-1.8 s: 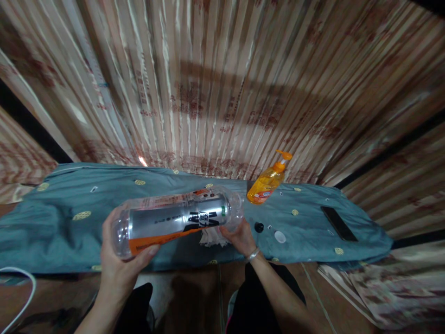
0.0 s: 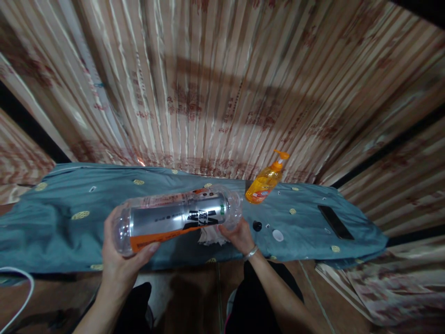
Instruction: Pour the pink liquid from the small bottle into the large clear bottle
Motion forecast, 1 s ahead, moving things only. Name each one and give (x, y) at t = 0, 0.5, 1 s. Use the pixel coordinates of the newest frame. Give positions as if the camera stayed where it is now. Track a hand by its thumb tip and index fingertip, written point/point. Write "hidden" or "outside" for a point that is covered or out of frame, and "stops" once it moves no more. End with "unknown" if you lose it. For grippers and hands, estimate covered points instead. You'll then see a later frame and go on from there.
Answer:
right hand: (220, 224)/(228, 201) (219, 224)/(225, 209) (219, 224)/(224, 212)

